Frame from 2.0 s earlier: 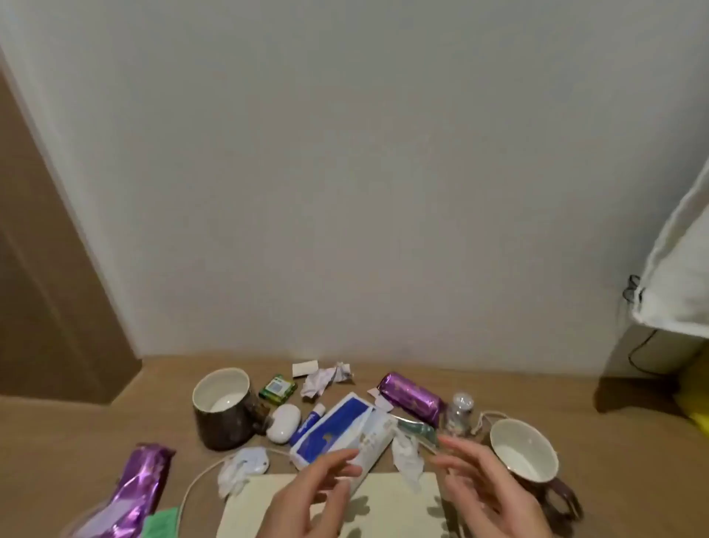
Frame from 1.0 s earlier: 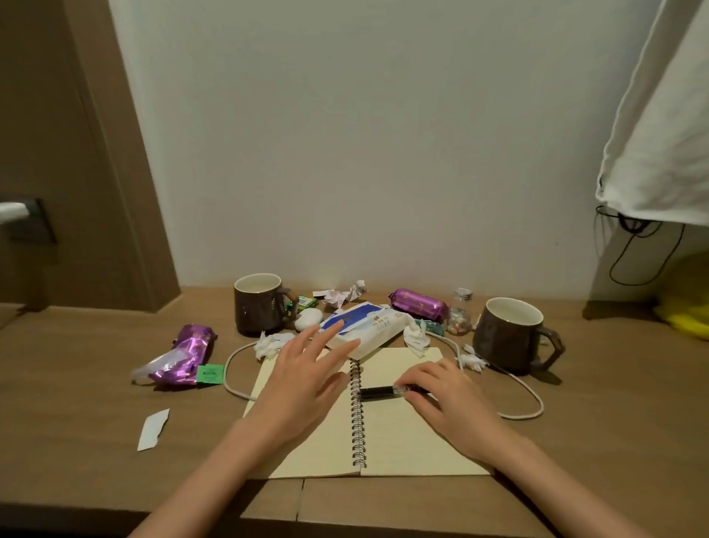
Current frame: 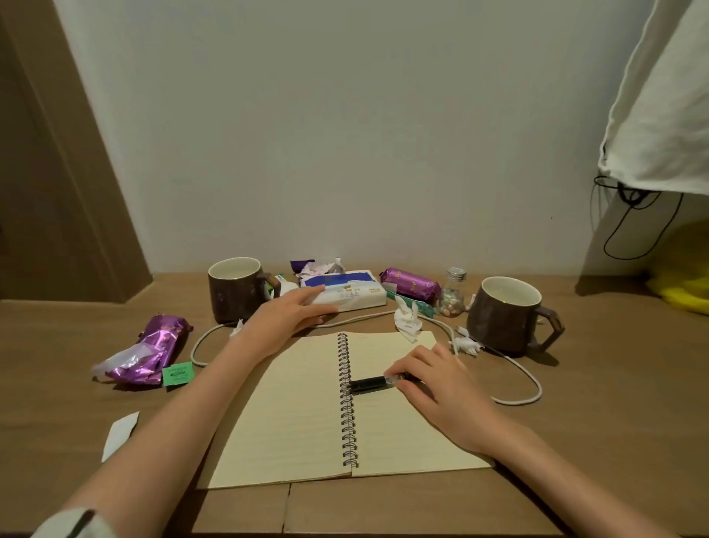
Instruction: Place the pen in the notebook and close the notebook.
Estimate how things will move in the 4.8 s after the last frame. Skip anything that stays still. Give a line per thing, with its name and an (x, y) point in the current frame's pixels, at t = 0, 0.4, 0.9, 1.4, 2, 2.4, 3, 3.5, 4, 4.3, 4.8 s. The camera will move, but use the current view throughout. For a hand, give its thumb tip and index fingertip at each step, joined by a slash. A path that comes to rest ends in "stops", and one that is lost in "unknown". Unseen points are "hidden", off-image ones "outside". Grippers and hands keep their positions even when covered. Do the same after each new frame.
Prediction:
black pen: (385, 383) (386, 383) (413, 357) (408, 339) (329, 348) (340, 351) (378, 331) (422, 353) (401, 361) (383, 361) (380, 384)
spiral notebook with tan cover: (347, 404) (347, 404) (356, 409) (361, 449) (362, 442) (377, 446) (365, 452) stops
white charging cable: (371, 316) (371, 316) (371, 316) (371, 316) (344, 329) (349, 325) stops
left hand: (316, 325)/(339, 303) (318, 327)/(333, 308) (350, 353)/(362, 337) (337, 389)/(352, 355) (245, 395)/(245, 387) (228, 356)/(223, 355) (305, 337)/(313, 321) (396, 378)/(387, 355) (368, 354)/(372, 363) (366, 353)/(371, 373) (359, 350)/(366, 370)
right hand: (395, 375)/(381, 371) (396, 378)/(383, 370) (421, 359)/(414, 364) (416, 343)/(408, 345) (299, 374)/(334, 346) (311, 374)/(345, 355) (367, 315)/(354, 318) (412, 333)/(410, 319) (386, 342)/(384, 334) (368, 344)/(367, 339) (368, 377)/(373, 353)

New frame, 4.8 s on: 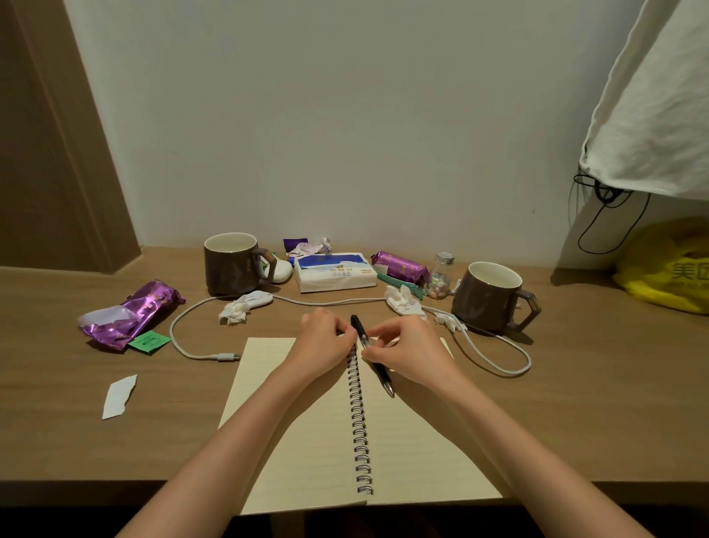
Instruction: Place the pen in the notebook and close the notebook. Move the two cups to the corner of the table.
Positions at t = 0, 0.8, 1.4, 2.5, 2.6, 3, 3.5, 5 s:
black pen: (372, 356) (364, 367) (363, 367) hidden hidden hidden hidden hidden
spiral notebook with tan cover: (359, 418) (359, 413) (359, 413) (409, 391) (407, 398) (403, 397) (399, 392) (572, 336)
left hand: (352, 325)/(358, 343) (350, 326)/(353, 310) (277, 497)/(314, 420) (456, 456)/(475, 389) (481, 486)/(475, 407) (386, 395)/(382, 358) (392, 364)/(374, 318) (492, 311)/(501, 274)
right hand: (361, 349)/(365, 328) (362, 360)/(364, 337) (379, 372)/(364, 346) (475, 344)/(458, 336) (465, 359)/(453, 339) (440, 382)/(435, 351) (433, 387)/(429, 350) (602, 316)/(611, 312)

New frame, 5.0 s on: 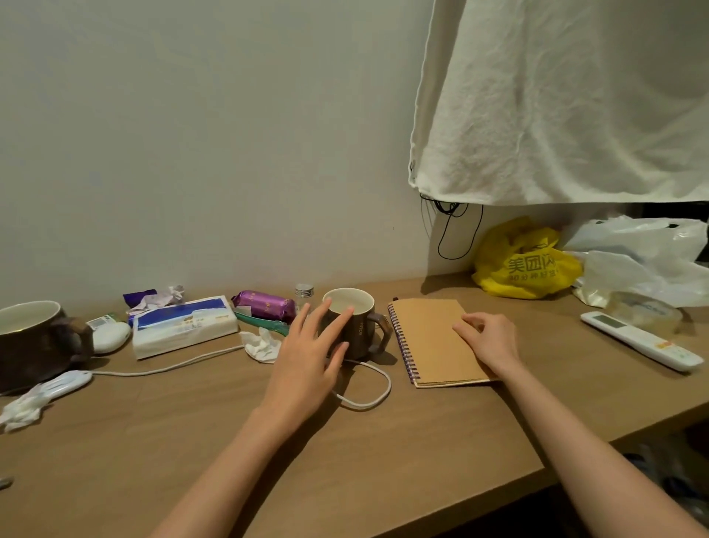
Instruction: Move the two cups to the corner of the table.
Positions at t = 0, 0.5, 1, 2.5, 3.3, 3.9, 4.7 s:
spiral notebook with tan cover: (443, 341) (450, 334) (443, 306) (438, 297) (438, 297) (438, 297) hidden
brown mug: (31, 344) (31, 344) (31, 344) (31, 344) (31, 344) (38, 340) outside
brown mug: (351, 321) (351, 321) (351, 321) (348, 322) (168, 305) (130, 293) (36, 286)
left hand: (345, 342)/(348, 301) (345, 346)/(348, 302) (342, 347)/(348, 302) (329, 336)/(323, 297) outside (65, 344)/outside outside
right hand: (455, 321)/(464, 314) (411, 356)/(415, 330) (410, 316)/(415, 300) (371, 308)/(369, 330) (205, 285)/(202, 305) (168, 273)/(157, 294) (85, 267)/(72, 289)

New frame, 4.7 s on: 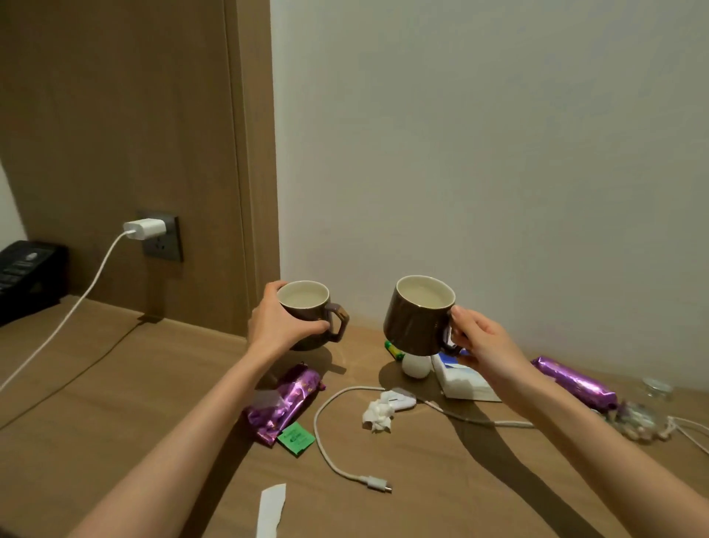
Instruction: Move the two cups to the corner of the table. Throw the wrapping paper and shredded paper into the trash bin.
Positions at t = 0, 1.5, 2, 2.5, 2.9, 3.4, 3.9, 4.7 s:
brown mug: (306, 314) (272, 340) (274, 340) (273, 342) (276, 336) stops
brown mug: (419, 315) (311, 310) (302, 303) stops
opened purple foil wrapper: (285, 404) (285, 404) (285, 404) (285, 404) (285, 404) (285, 404) (285, 404) (276, 383)
left hand: (330, 322)/(291, 284) (292, 344)/(253, 309) (292, 343)/(252, 305) (281, 342)/(244, 308) (278, 339)/(247, 312) (277, 338)/(251, 310) (269, 328)/(257, 304) (291, 393)/(268, 357)
right hand: (453, 307)/(438, 324) (327, 300)/(321, 313) (319, 292)/(318, 309) (299, 317)/(304, 319) (302, 326)/(306, 321) (309, 321)/(312, 318) (346, 345)/(338, 331) (376, 416)/(368, 396)

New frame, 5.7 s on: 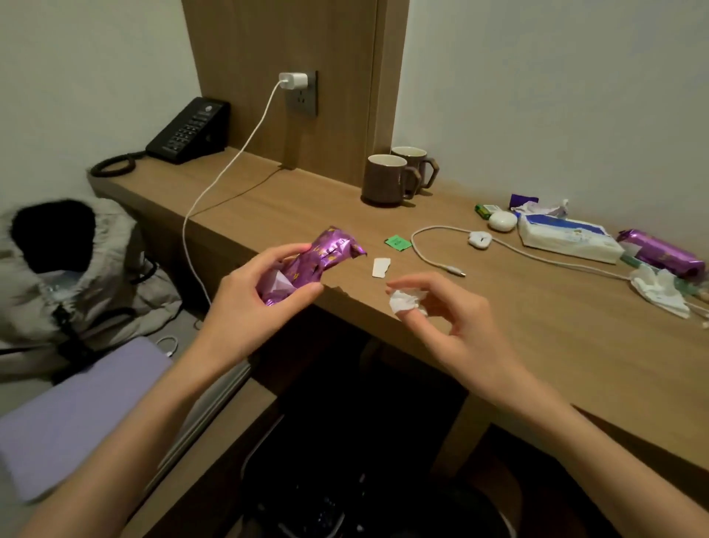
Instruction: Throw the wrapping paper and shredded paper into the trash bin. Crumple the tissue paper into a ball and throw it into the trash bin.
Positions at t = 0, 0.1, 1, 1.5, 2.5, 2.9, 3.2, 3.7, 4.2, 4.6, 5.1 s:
opened purple foil wrapper: (308, 266) (290, 308) (302, 458) (310, 482) stops
crumpled white tissue: (407, 301) (382, 338) (321, 440) hidden hidden hidden hidden hidden hidden hidden hidden
white paper scrap: (381, 267) (381, 267) (381, 267) (381, 267) (384, 273) (338, 300) (321, 294) (288, 376) (294, 435) (304, 483) hidden
green paper scrap: (398, 243) (398, 243) (398, 243) (398, 243) (396, 242) (382, 264) (375, 298) (332, 383) (328, 435) hidden hidden
left hand: (319, 290)/(314, 244) (298, 332)/(299, 288) (311, 432)/(298, 418) (307, 371)/(316, 352) (390, 326)/(390, 270) (334, 310)/(355, 278) (318, 302)/(320, 286) (282, 366)/(288, 362) (294, 425)/(297, 418) (300, 403)/(303, 386) (373, 305)/(385, 283)
right hand: (401, 308)/(388, 282) (379, 345)/(364, 321) (323, 438)/(330, 415) (350, 379)/(335, 357) (403, 248)/(397, 229) (384, 282)/(379, 258) (384, 333)/(372, 292) (342, 389)/(329, 376) (334, 424)/(327, 417) (333, 412)/(321, 390) (455, 312)/(438, 281)

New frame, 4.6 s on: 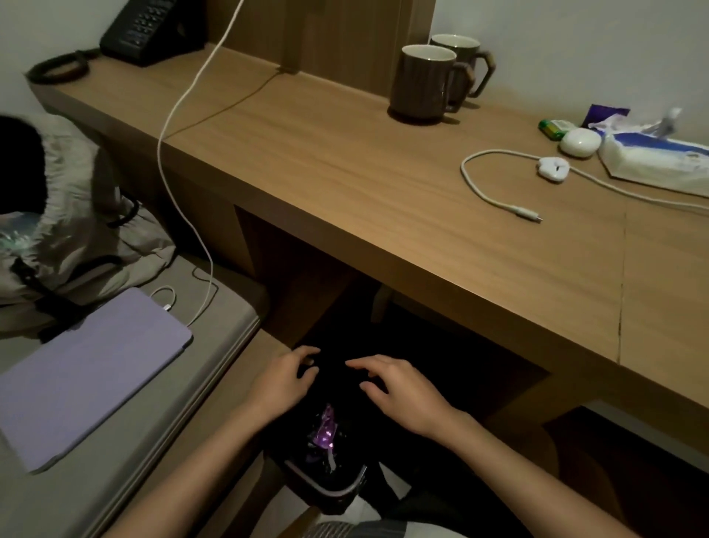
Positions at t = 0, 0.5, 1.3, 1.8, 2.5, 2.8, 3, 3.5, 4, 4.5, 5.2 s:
crumpled white tissue: outside outside outside outside outside outside outside outside (469, 347) (364, 394) (332, 442)
small crumpled white tissue: outside outside hidden hidden outside outside outside outside (420, 326) (330, 389) (333, 456)
white charging cable: (670, 203) (670, 203) (670, 203) (680, 221) (651, 218) (687, 218) stops
left hand: (320, 366)/(322, 345) (444, 276)/(460, 242) outside outside (660, 196)/(654, 198) outside outside outside (376, 302)/(383, 304) (323, 380)/(324, 385) (333, 364)/(340, 347)
right hand: (360, 381)/(345, 355) (579, 291)/(552, 239) outside outside outside outside outside outside (423, 338)/(420, 339) (358, 403)/(357, 391) (369, 393)/(355, 365)

